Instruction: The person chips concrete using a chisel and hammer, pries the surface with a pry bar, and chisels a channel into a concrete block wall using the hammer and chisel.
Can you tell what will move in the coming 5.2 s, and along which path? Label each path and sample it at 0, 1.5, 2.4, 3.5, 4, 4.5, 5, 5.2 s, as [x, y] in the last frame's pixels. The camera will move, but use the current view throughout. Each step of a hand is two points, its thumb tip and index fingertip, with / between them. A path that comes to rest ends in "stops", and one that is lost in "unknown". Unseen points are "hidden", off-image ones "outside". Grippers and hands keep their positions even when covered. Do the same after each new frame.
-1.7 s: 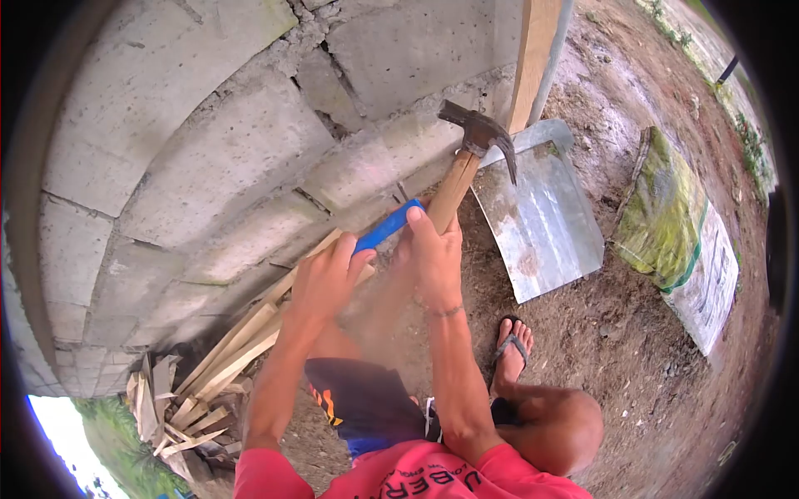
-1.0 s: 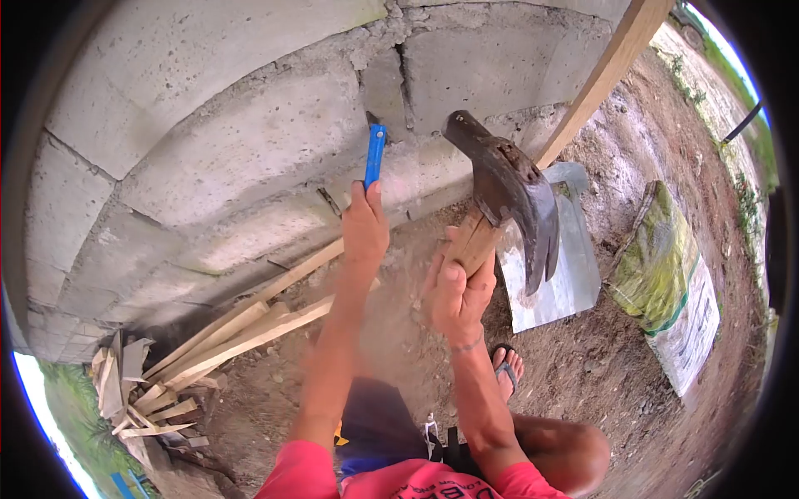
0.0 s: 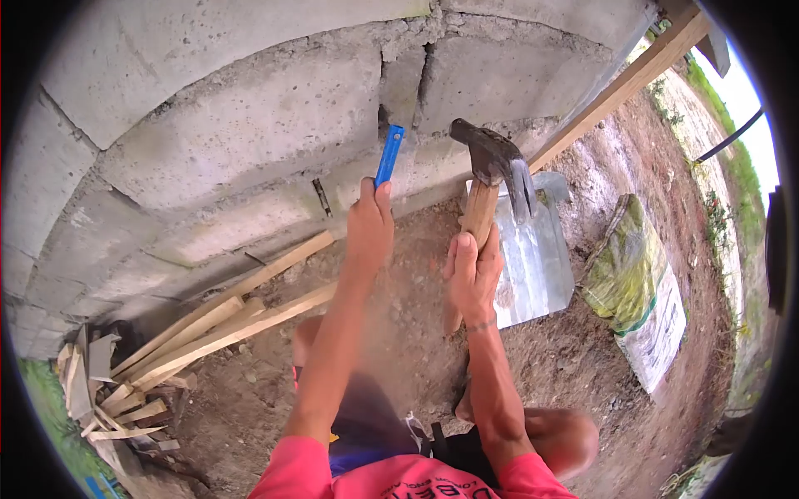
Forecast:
claw hammer with wooden handle: [483, 193] [443, 191] [488, 227] [470, 226] [470, 251] [451, 243] [475, 305] [429, 222]
blue-handled chisel tool: [388, 157] [388, 150] [395, 172] [379, 160] [381, 169] [374, 174] [374, 171] [372, 163]
left hand: [385, 185]/[381, 195] [388, 178]/[387, 189] [385, 193]/[379, 202] [374, 182]/[371, 199] [372, 194]/[360, 203] [364, 196]/[352, 203] [360, 192]/[343, 197] [356, 178]/[337, 183]
right hand: [465, 231]/[465, 235] [419, 220]/[431, 220] [459, 258]/[465, 242] [448, 251]/[446, 254] [441, 267]/[431, 255] [418, 254]/[420, 246] [416, 269]/[424, 255] [413, 250]/[418, 247]

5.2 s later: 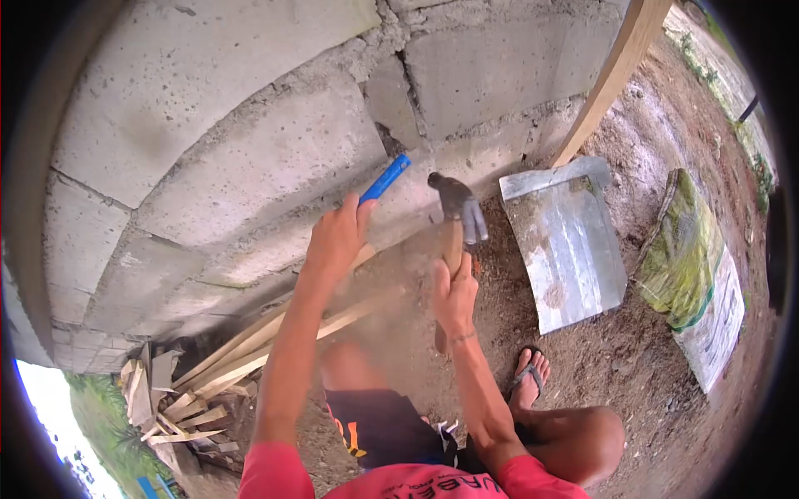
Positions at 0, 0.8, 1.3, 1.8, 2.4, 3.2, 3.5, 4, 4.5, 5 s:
claw hammer with wooden handle: [453, 232] [453, 233] [505, 250] [437, 227] [431, 227] [502, 246] [493, 247] [497, 288] [457, 224] [477, 243]
blue-handled chisel tool: [383, 181] [386, 179] [405, 185] [391, 176] [393, 177] [388, 195] [391, 180] [392, 173] [394, 169] [393, 178]
left hand: [369, 198]/[353, 205] [377, 202]/[353, 206] [393, 211]/[376, 222] [379, 200]/[369, 210] [384, 197]/[365, 208] [376, 221]/[360, 225] [385, 207]/[377, 216] [388, 198]/[383, 207] stops
right hand: [439, 263]/[446, 259] [431, 256]/[436, 258] [484, 276]/[476, 274] [427, 261]/[434, 260] [418, 253]/[422, 254] [490, 269]/[478, 276] [478, 279]/[475, 276] [443, 291]/[447, 267] [438, 246]/[449, 238] [459, 268]/[460, 270]

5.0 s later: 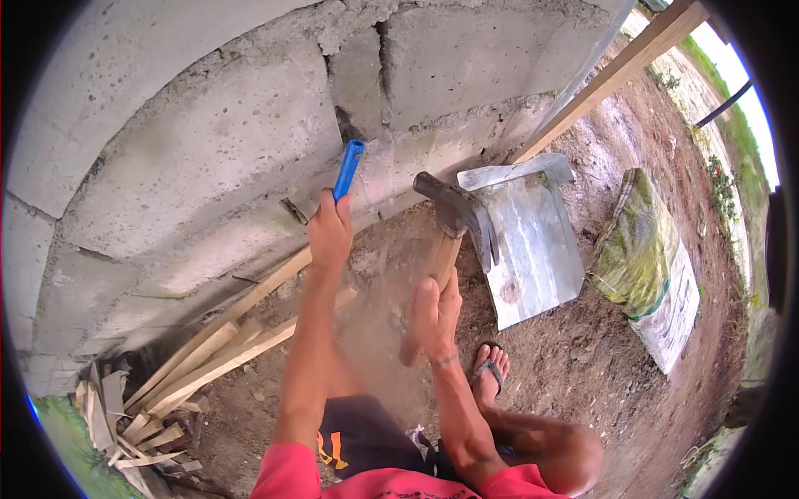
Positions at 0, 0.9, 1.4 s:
claw hammer with wooden handle: [446, 246] [463, 234] [552, 264]
blue-handled chisel tool: [347, 172] [354, 159] [356, 154]
left hand: [347, 193]/[337, 200] [358, 188]/[361, 206] [365, 184]/[368, 199]
right hand: [428, 274]/[425, 275] [437, 275]/[442, 247] [437, 271]/[438, 246]

